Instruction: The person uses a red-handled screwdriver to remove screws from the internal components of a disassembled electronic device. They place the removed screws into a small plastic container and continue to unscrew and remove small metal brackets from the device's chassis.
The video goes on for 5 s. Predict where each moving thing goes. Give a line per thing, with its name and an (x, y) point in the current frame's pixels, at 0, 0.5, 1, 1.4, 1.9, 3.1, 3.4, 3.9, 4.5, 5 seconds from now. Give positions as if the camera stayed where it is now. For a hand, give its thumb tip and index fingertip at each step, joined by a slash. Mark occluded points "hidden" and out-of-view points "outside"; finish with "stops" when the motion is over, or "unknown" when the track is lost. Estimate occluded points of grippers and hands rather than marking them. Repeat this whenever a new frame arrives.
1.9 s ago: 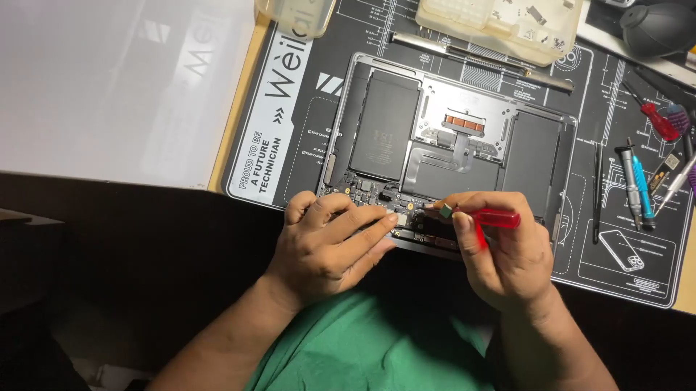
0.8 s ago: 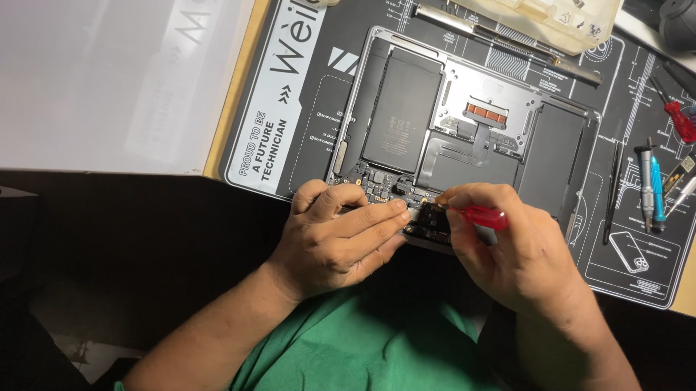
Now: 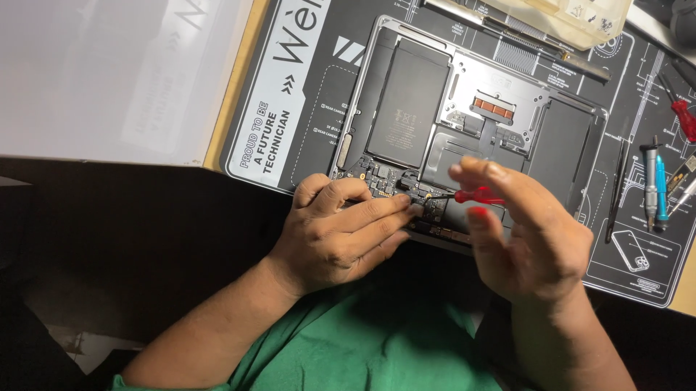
red-handled screwdriver: (468, 195) (470, 202) (466, 206) (467, 200) (467, 200) (464, 201) (462, 196) (483, 198) (651, 148) (676, 150)
left hand: (405, 227)/(415, 206) (407, 220)/(415, 209) (407, 224)/(414, 208) (409, 220)/(417, 206) (407, 221)/(416, 206) (408, 222)/(415, 208) (407, 220)/(415, 207) (407, 229)/(416, 208) (453, 101)/(464, 90) outside
right hand: (476, 205)/(490, 173) (503, 209)/(495, 185) (467, 218)/(494, 206) (489, 237)/(502, 194) (488, 206)/(503, 200) (493, 209)/(496, 194) (485, 205)/(489, 200) (477, 201)/(542, 169) (639, 147)/(678, 140) (669, 148)/outside

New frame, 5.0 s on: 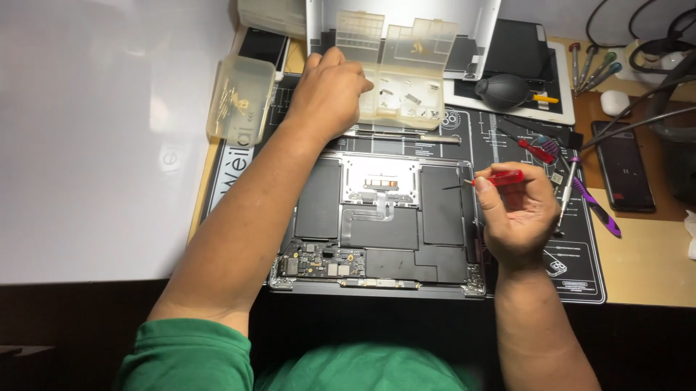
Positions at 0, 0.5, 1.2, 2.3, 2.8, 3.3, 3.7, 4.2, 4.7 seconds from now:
red-handled screwdriver: (487, 180) (483, 186) (477, 187) stops
left hand: (338, 95)/(372, 89) (345, 87)/(370, 88) (339, 92)/(352, 96) unknown
right hand: (483, 180)/(495, 171) (475, 187)/(487, 176) (470, 189)/(480, 178) (468, 187)/(483, 177) (469, 188)/(483, 177) (468, 189)/(481, 179) (467, 189)/(480, 179) (467, 190)/(478, 180) (471, 188)/(484, 179)

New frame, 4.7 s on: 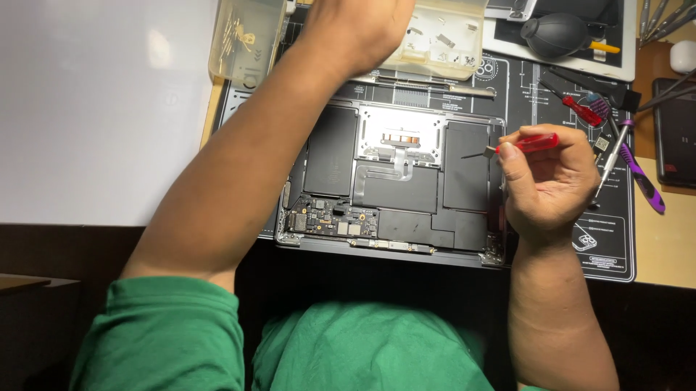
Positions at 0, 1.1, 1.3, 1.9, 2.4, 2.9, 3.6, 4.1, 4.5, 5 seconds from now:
red-handled screwdriver: (515, 147) (408, 288) (408, 285) (406, 286) (403, 287) (397, 287) (407, 288) (350, 218) (324, 201) (322, 205)
right hand: (508, 146)/(525, 135) (410, 300)/(415, 283) (412, 296)/(418, 282) (407, 293)/(415, 281) (398, 295)/(407, 282) (394, 301)/(399, 286) (405, 296)/(410, 287) (351, 217)/(353, 199) (319, 204)/(329, 191) (321, 205)/(327, 194)

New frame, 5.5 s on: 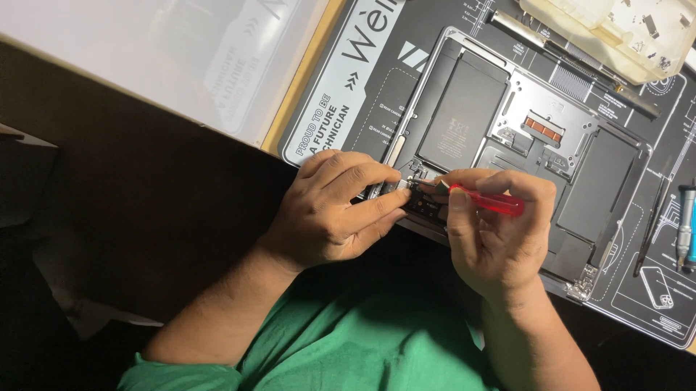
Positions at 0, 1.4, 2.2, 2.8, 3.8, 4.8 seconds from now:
red-handled screwdriver: (472, 197) (473, 198) (452, 185) (446, 183) (447, 182) (594, 202)
right hand: (462, 193)/(490, 186) (463, 193)/(489, 189) (436, 189)/(453, 173) (438, 185)/(445, 171) (428, 180)/(456, 180) (613, 195)/(616, 202)

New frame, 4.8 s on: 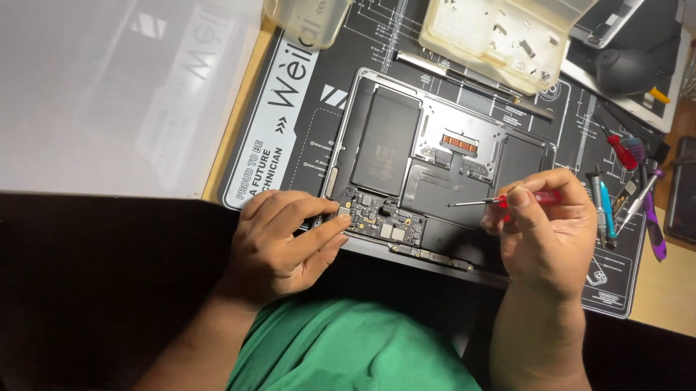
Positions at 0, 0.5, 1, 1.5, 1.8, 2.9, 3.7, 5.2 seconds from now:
red-handled screwdriver: (507, 200) (600, 242) (602, 292) (583, 284) (582, 285) (565, 280) (573, 286) outside
right hand: (519, 192)/(524, 197) (607, 245)/(638, 244) (596, 290)/(643, 279) (578, 281)/(624, 271) (573, 289)/(617, 282) (585, 293)/(610, 290) (585, 302)/(615, 300) outside

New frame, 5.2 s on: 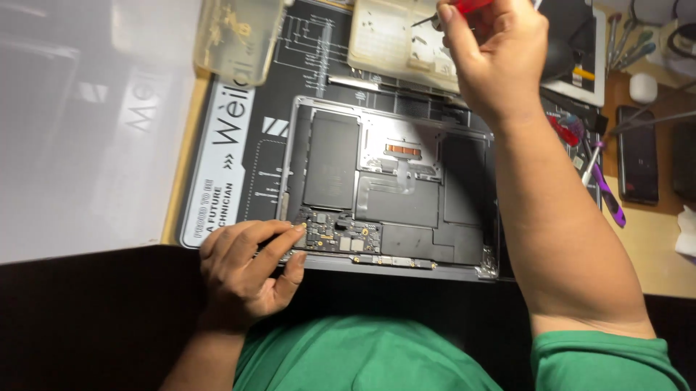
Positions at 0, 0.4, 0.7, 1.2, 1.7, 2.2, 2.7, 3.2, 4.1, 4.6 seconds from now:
red-handled screwdriver: (457, 9) (432, 9) (444, 45) (414, 224) (404, 221) (404, 221) (408, 221) (382, 250) (340, 234) (340, 234)
left hand: (299, 248)/(302, 231) (296, 249)/(301, 230) (288, 242)/(287, 222) (358, 216)/(345, 198) (344, 208)/(347, 201) (343, 210)/(348, 209) (346, 212)/(348, 202) (286, 219)/(281, 217) (285, 247)/(281, 248) (286, 244)/(281, 240)
right hand: (447, 7)/(454, 10) (426, 7)/(434, 9) (436, 45)/(446, 37) (420, 229)/(425, 225) (401, 231)/(409, 224) (401, 228)/(409, 223) (405, 226)/(413, 221) (387, 252)/(389, 248) (343, 239)/(345, 232) (344, 239)/(344, 234)

